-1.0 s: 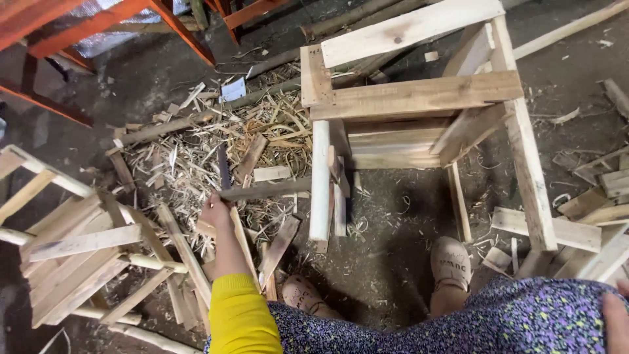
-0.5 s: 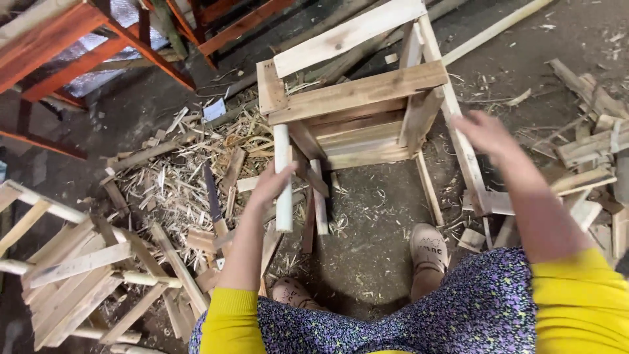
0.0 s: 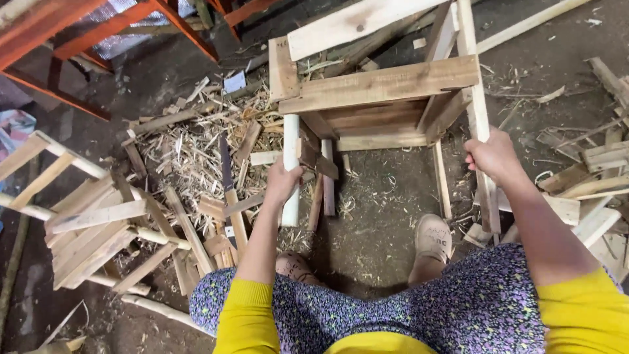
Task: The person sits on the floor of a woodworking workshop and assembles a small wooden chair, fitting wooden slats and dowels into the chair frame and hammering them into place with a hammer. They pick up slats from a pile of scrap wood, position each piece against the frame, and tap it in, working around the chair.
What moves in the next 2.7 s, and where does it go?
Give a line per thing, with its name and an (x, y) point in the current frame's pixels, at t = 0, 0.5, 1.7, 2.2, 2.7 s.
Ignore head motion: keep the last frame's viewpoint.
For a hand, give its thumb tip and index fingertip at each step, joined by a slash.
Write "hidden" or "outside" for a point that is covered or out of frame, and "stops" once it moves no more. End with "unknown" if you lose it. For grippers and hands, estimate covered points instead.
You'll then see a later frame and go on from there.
small wooden chair frame: (378, 108) (379, 102) (344, 123) (342, 127) (344, 132)
left hand: (299, 172)/(297, 161) (305, 189)/(294, 171) (276, 189)/(273, 184) (264, 185)/(273, 190) (255, 189)/(264, 189)
right hand: (473, 147)/(468, 141) (475, 162)/(474, 153) (406, 223)/(420, 185) (409, 226)/(427, 189) (398, 235)/(418, 196)

